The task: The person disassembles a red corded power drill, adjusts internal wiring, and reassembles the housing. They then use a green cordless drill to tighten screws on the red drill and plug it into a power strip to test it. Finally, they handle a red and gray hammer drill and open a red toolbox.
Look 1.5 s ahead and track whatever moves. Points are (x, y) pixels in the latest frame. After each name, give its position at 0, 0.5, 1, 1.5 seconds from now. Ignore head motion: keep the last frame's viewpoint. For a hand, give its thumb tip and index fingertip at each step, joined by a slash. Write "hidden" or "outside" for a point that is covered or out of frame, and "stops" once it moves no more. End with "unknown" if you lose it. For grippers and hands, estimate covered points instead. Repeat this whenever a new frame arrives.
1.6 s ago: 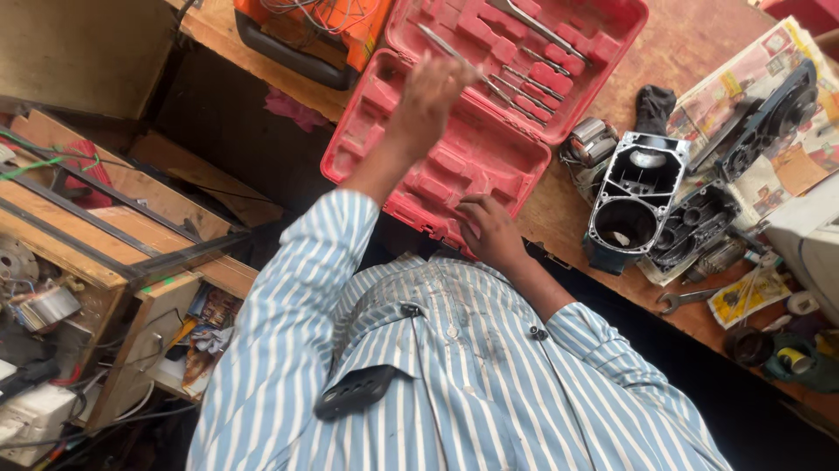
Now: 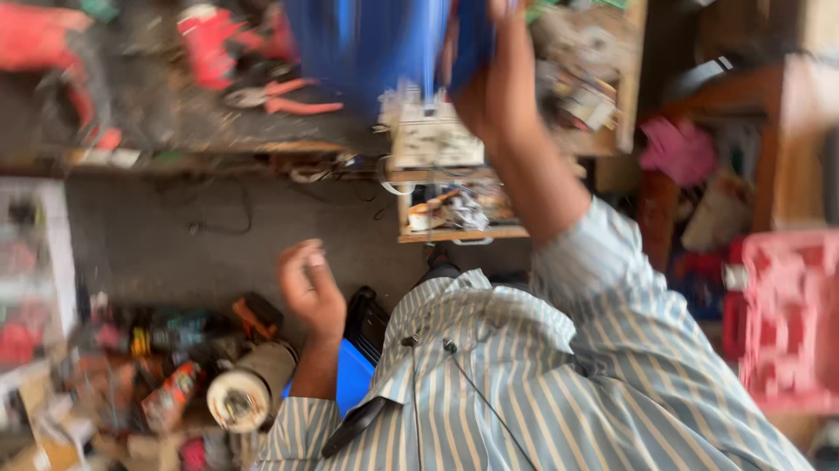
blue electric blower with black nozzle: (387, 46) (684, 409) outside outside
left hand: (313, 256)/(312, 245) (607, 284)/(606, 276) (750, 417)/(734, 424) (469, 317)/(460, 307)
right hand: outside (708, 410)/(690, 408) outside outside

